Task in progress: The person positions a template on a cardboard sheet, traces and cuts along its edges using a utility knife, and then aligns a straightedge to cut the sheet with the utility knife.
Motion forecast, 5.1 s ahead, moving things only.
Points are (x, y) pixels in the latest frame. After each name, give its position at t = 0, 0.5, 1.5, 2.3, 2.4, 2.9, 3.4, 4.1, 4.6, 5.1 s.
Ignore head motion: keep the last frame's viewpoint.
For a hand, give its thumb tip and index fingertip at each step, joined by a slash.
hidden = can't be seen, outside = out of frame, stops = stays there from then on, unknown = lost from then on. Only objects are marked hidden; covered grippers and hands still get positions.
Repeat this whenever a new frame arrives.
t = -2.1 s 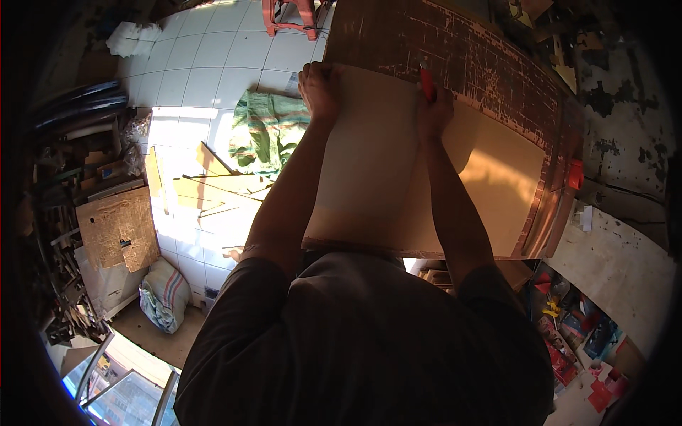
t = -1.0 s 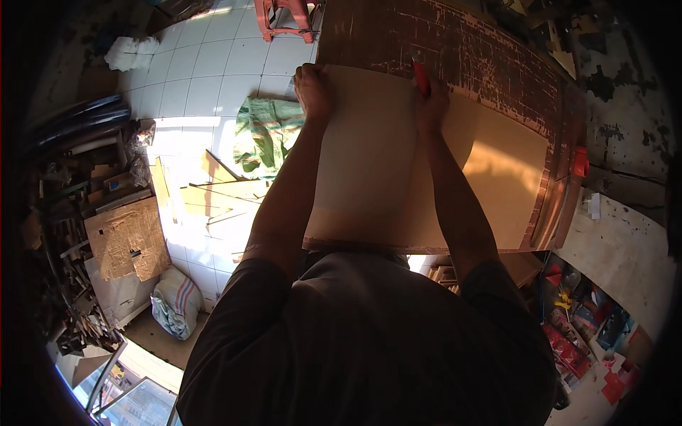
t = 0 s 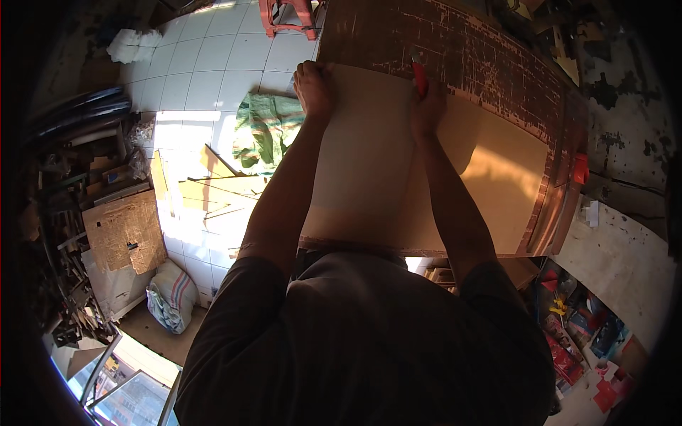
red utility knife: (419, 78) (429, 75) (428, 83) (411, 77) (410, 77) (401, 75) (403, 72) (407, 71) (441, 90) (411, 148)
right hand: (415, 84)/(425, 80) (419, 83)/(427, 81) (420, 90)/(430, 78) (414, 88)/(422, 77) (414, 87)/(421, 76) (415, 83)/(416, 74) (412, 80)/(415, 70) (416, 80)/(420, 70) (435, 94)/(444, 94) (402, 150)/(393, 154)

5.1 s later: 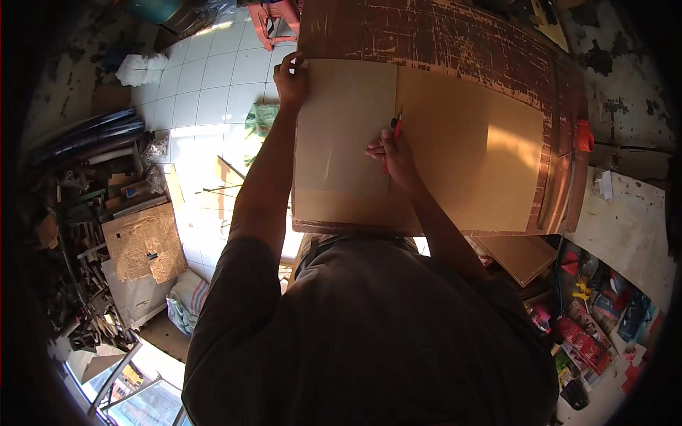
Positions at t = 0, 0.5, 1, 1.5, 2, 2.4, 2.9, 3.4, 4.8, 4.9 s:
grey rectangular template board: (345, 125) (338, 123) (340, 120) (351, 112) (361, 108) (363, 106) (356, 108) (349, 109) (418, 102) (431, 101)
red utility knife: (395, 128) (387, 127) (386, 122) (396, 128) (330, 194) (322, 186) (346, 186) (396, 191) (528, 125) (543, 137)
left hand: (308, 65)/(301, 56) (296, 180)/(288, 174) (298, 169)/(287, 173) (315, 165)/(297, 160) (325, 161)/(308, 154) (325, 160)/(313, 155) (320, 161)/(308, 153) (313, 160)/(299, 148) (422, 185)/(422, 177) (445, 208)/(447, 198)
right hand: (385, 130)/(380, 137) (376, 129)/(373, 134) (376, 125)/(370, 131) (388, 132)/(385, 139) (348, 197)/(323, 187) (341, 189)/(313, 181) (372, 191)/(345, 183) (420, 197)/(396, 188) (514, 128)/(507, 123) (528, 139)/(523, 133)

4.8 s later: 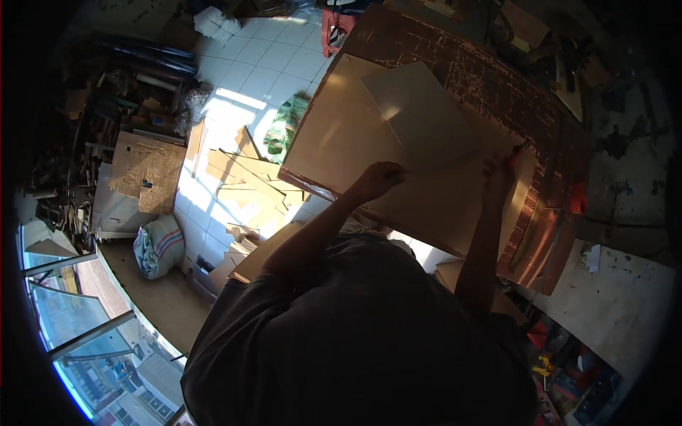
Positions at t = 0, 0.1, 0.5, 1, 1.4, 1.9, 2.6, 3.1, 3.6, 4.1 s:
red utility knife: (515, 154) (528, 168) (521, 225) (537, 249) (529, 237) (557, 252) (504, 226) (489, 227) (512, 242) (507, 237)
long brown straightedge: (546, 202) (546, 202) (546, 202) (546, 202) (546, 202) (559, 208) (428, 215) (425, 216) (435, 222) (432, 220)
left hand: (401, 176)/(404, 171) (414, 196)/(419, 190) (299, 271)/(420, 264) outside/(510, 418) outside/(572, 389) (444, 238)/(436, 223) (415, 222)/(389, 208) (416, 216)/(389, 200) (412, 219)/(386, 201) (406, 215)/(377, 196)
right hand: (500, 153)/(495, 150) (512, 167)/(509, 163) (511, 224)/(507, 222) (520, 246)/(525, 255) (513, 239)/(533, 234) (546, 247)/(556, 249) (497, 236)/(502, 226) (483, 238)/(491, 232) (504, 252)/(513, 246) (497, 248)/(507, 239)

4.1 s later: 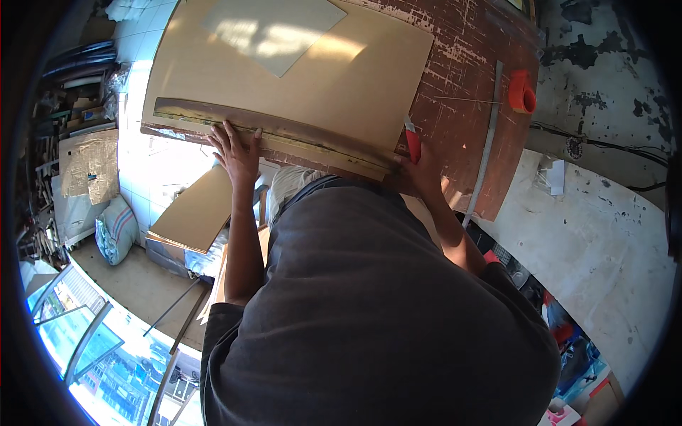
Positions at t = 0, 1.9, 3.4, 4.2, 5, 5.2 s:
red utility knife: (412, 142) (406, 136) (409, 135) (403, 136) (373, 110) (314, 93)
long brown straightedge: (279, 131) (266, 128) (266, 123) (271, 128) (264, 124) (256, 121)
left hand: (260, 132)/(224, 120) (258, 128)/(223, 117) (259, 126)/(224, 116) (285, 132)/(237, 120) (301, 134)/(246, 121) (304, 133)/(248, 119)
right hand: (398, 157)/(415, 144) (392, 154)/(409, 147) (397, 152)/(410, 145) (390, 152)/(406, 146) (362, 118)/(368, 105) (311, 104)/(317, 94)

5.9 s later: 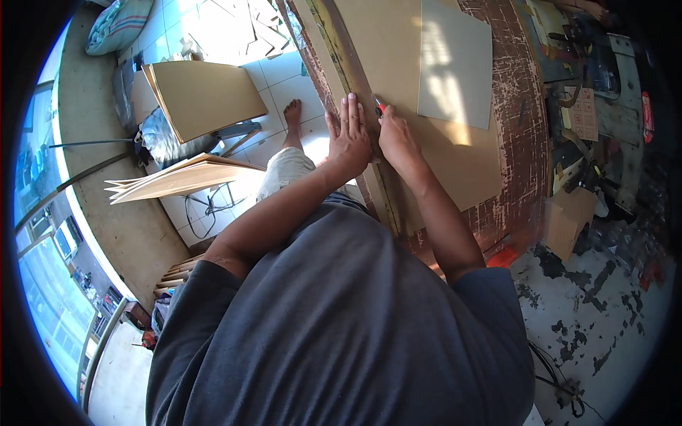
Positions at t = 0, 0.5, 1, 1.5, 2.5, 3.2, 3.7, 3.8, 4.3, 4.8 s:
red utility knife: (382, 109) (391, 142) (411, 220) (426, 206) (380, 129) (417, 234) (372, 107) (371, 105) (368, 109) (401, 217)
right hand: (388, 118)/(388, 115) (398, 153)/(399, 147) (413, 233)/(419, 225) (421, 212)/(427, 207) (376, 134)/(387, 136) (412, 237)/(417, 239) (366, 112)/(374, 116) (363, 112)/(372, 115) (366, 123)/(369, 125) (400, 220)/(403, 219)

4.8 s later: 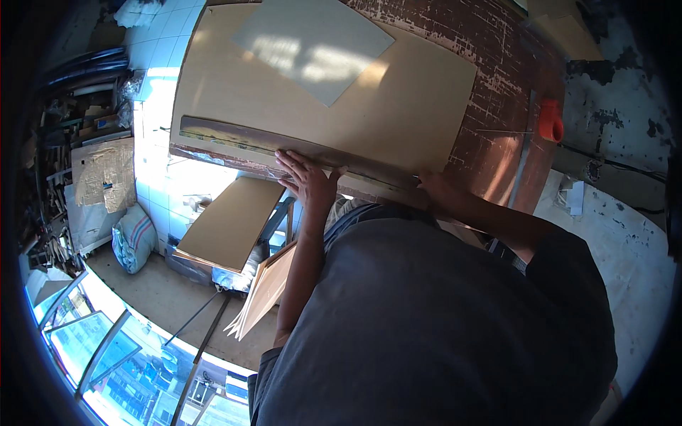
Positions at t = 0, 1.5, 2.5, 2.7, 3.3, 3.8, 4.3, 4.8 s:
red utility knife: (420, 179) (445, 152) (448, 152) (447, 153) (456, 151) (466, 142) (470, 144) (477, 144)
right hand: (421, 183)/(424, 178) (431, 160)/(437, 160) (434, 158)/(436, 156) (434, 159)/(437, 156) (446, 151)/(451, 149) (462, 147)/(473, 143) (464, 147)/(477, 142) (468, 146)/(483, 141)

